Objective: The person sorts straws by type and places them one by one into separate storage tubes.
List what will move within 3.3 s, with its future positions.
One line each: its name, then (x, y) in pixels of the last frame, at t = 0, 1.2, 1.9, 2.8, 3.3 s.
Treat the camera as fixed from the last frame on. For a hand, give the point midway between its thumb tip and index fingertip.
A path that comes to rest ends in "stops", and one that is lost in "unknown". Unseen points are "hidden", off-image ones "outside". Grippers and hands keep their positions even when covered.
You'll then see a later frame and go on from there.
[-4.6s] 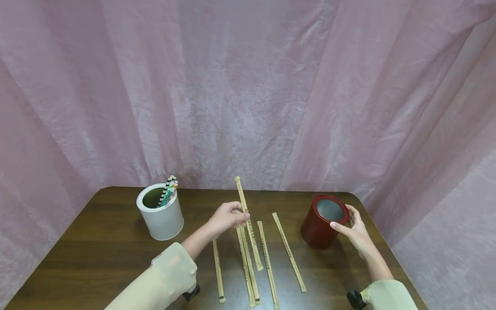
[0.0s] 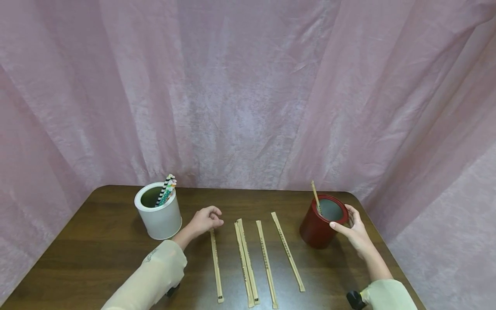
straw in brown paper wrapper: (216, 261) (210, 260) (203, 260) (225, 239) (245, 226)

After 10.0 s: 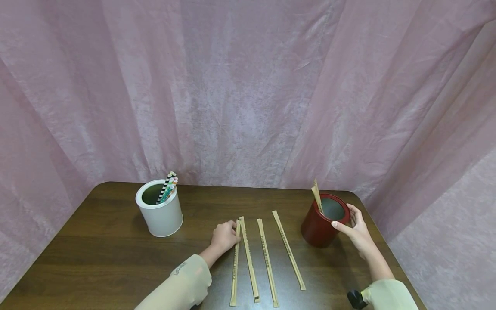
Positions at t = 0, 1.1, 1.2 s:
straw in brown paper wrapper: (236, 263) (238, 244) (239, 241)
left hand: (236, 233) (242, 215) (242, 213)

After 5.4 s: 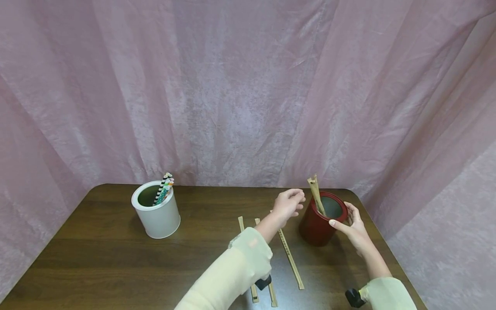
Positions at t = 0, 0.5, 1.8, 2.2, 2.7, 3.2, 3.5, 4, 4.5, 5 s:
straw in brown paper wrapper: (253, 292) (253, 292) (253, 292) (248, 260) (246, 260) (237, 258) (239, 249) (249, 238) (261, 221) (277, 199)
left hand: (300, 191) (288, 193) (245, 221) (246, 226) (245, 229) (241, 226) (241, 217) (247, 205) (255, 191) (261, 171)

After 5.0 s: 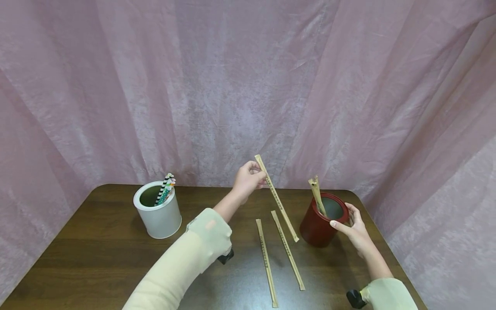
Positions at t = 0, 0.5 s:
straw in brown paper wrapper: (277, 199) (288, 182)
left hand: (262, 172) (269, 160)

